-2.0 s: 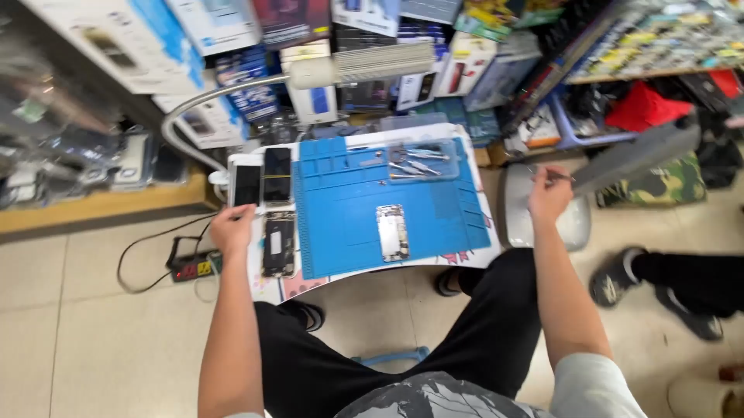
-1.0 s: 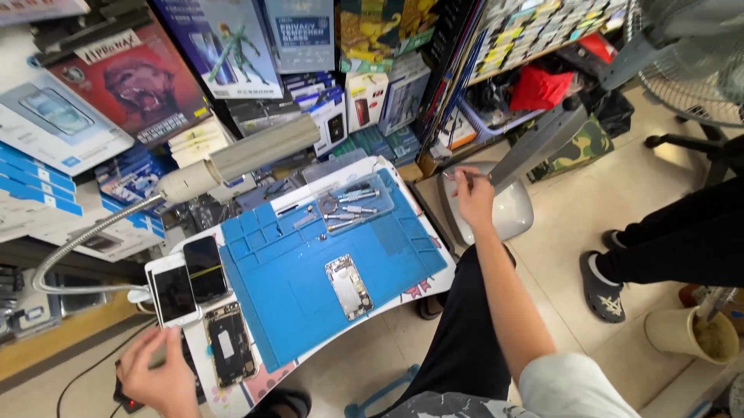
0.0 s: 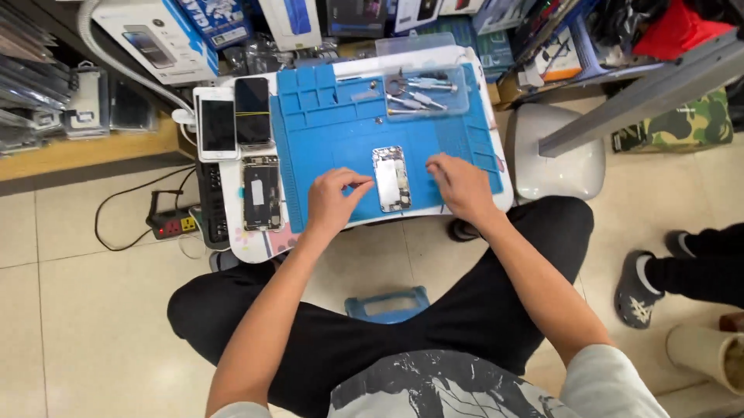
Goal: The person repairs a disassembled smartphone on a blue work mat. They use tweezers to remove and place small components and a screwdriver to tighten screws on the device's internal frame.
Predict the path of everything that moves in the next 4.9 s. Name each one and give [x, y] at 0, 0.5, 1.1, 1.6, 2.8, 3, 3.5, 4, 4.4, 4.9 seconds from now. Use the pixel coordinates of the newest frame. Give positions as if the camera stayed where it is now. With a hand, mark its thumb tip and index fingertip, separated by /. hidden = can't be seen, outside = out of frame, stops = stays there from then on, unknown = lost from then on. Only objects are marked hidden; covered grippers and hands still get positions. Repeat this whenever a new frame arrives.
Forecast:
curved metal tweezers: [439, 170] [400, 170] [431, 157] [422, 149] [430, 120] [431, 132] [424, 145] [423, 142] [420, 139] [407, 138]
left hand: [370, 183]/[372, 182] [349, 137]/[344, 137] [371, 140]/[361, 141] [374, 140]/[372, 146] [371, 146]/[365, 156] [383, 146]/[377, 144] [380, 145]/[377, 141] [379, 150]/[381, 149] [381, 154]/[383, 154] [371, 173]/[354, 150]
right hand: [430, 166]/[429, 166] [390, 160]/[393, 157] [413, 151]/[413, 150] [411, 153]/[410, 148] [403, 124]/[406, 118] [401, 135]/[405, 130] [393, 145]/[393, 142] [396, 145]/[394, 150] [393, 145]/[390, 151] [386, 137]/[382, 140]

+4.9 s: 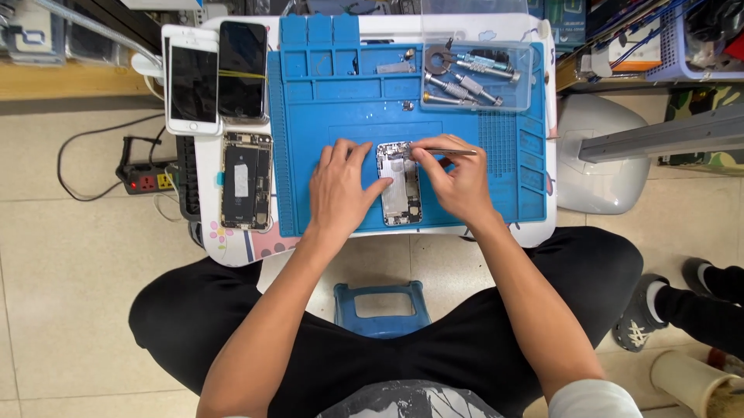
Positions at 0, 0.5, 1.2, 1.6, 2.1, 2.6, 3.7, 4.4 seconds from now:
curved metal tweezers: [443, 151] [415, 151] [407, 153] [411, 151] [488, 131] [475, 157] [452, 173] [452, 173]
silver precision screwdriver: [477, 88] [477, 88] [477, 88] [477, 88] [477, 88] [477, 88] [477, 88] [446, 127]
left hand: [386, 183]/[368, 148] [385, 179]/[374, 152] [386, 178]/[374, 151] [385, 179]/[374, 152] [386, 180]/[373, 151] [393, 198]/[380, 153] [429, 219]/[398, 170] [420, 213]/[391, 158]
right hand: [416, 147]/[409, 150] [396, 149]/[391, 150] [393, 149]/[388, 149] [394, 148]/[391, 147] [474, 110]/[466, 103] [462, 152]/[459, 129] [486, 94]/[492, 92] [432, 136]/[440, 129]

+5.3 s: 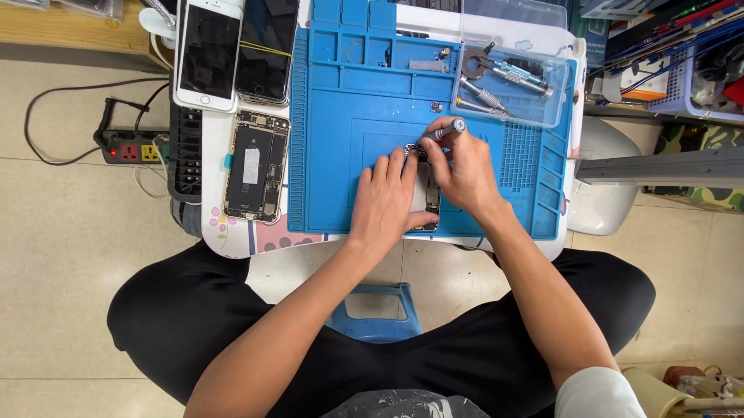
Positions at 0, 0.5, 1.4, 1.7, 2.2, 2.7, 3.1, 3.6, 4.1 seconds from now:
silver precision screwdriver: [443, 132] [441, 132] [431, 117] [427, 122] hidden hidden hidden [519, 97] [500, 92]
right hand: [428, 140]/[432, 128] [427, 140]/[431, 128] [422, 129]/[425, 128] [417, 133]/[423, 129] [429, 126]/[424, 121] [426, 122]/[420, 116] [423, 125]/[422, 120] [529, 99]/[527, 93] [514, 105]/[514, 93]

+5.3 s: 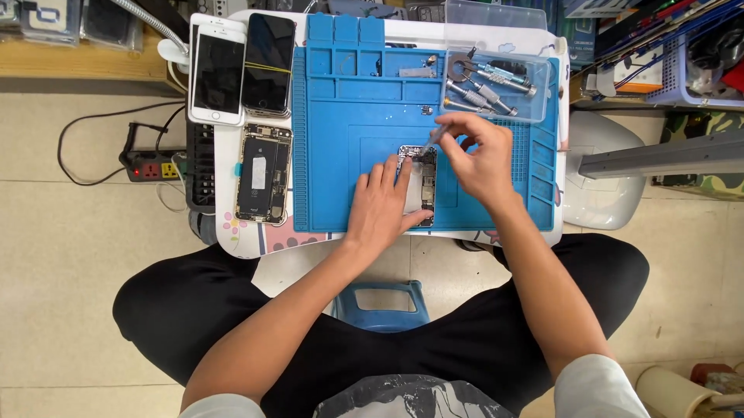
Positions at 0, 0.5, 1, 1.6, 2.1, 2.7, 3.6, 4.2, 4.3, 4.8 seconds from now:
curved metal tweezers: [435, 138] [422, 121] [421, 122] [451, 158] [467, 181] [519, 187] [500, 193] [489, 178] stops
left hand: [431, 216]/[407, 161] [429, 219]/[407, 167] [428, 218]/[408, 168] [403, 149]/[407, 148] [426, 160]/[430, 162] [434, 191]/[431, 183] [431, 198]/[425, 190] [435, 205]/[432, 198] stops
right hand: [439, 131]/[433, 122] [405, 117]/[403, 122] [403, 116]/[401, 119] [426, 151]/[425, 151] [447, 166]/[441, 171] [477, 176]/[480, 171] [459, 193]/[464, 189] [456, 189]/[457, 186] stops

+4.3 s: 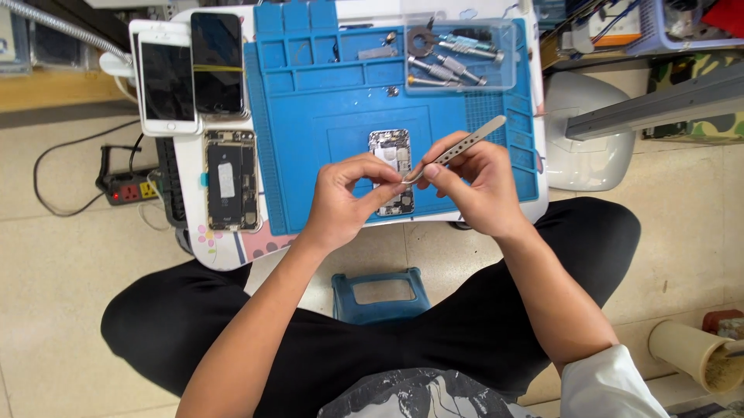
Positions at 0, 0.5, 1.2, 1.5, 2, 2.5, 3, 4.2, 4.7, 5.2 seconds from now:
curved metal tweezers: [458, 149] [458, 147] [452, 146] [497, 150] [526, 294] [504, 280] [503, 277] [495, 274] [493, 271] [491, 267]
left hand: [406, 188]/[403, 180] [409, 187]/[406, 181] [406, 183]/[404, 178] [409, 179]/[408, 178] [387, 197]/[386, 199] stops
right hand: [424, 168]/[425, 164] [426, 168]/[422, 162] [424, 166]/[419, 160] [460, 164]/[456, 157] [513, 272]/[512, 268] [492, 267]/[492, 255] [491, 267]/[489, 254] [486, 266]/[483, 252] [484, 264]/[480, 250] [480, 261]/[476, 247]

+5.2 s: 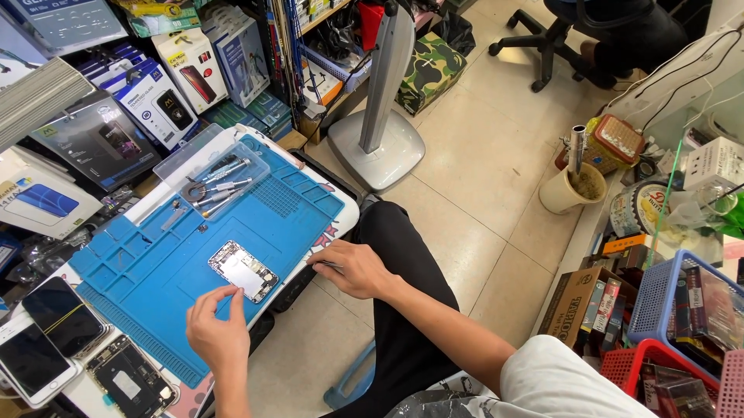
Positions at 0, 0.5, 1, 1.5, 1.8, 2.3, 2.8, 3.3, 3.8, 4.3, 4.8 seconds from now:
curved metal tweezers: [329, 265] [326, 266] [325, 264] [323, 264] [322, 263] [322, 260] [244, 218] [245, 226] [249, 263] [248, 240] [253, 269]
left hand: [239, 290]/[238, 291] [238, 290]/[237, 291] [237, 288]/[236, 289] [236, 289]/[236, 291] [235, 290]/[234, 293] [234, 291]/[233, 290] [224, 285]/[219, 285] [176, 290]/[173, 291] [201, 271]/[200, 270] [194, 272]/[194, 270] [200, 266]/[198, 269]
right hand: [317, 268]/[311, 263] [315, 268]/[310, 263] [313, 267]/[307, 262] [312, 268]/[305, 262] [312, 266]/[306, 261] [311, 264]/[304, 258] [229, 229]/[222, 228] [240, 235]/[237, 233] [241, 260]/[238, 260] [239, 248]/[237, 244] [246, 265]/[251, 266]

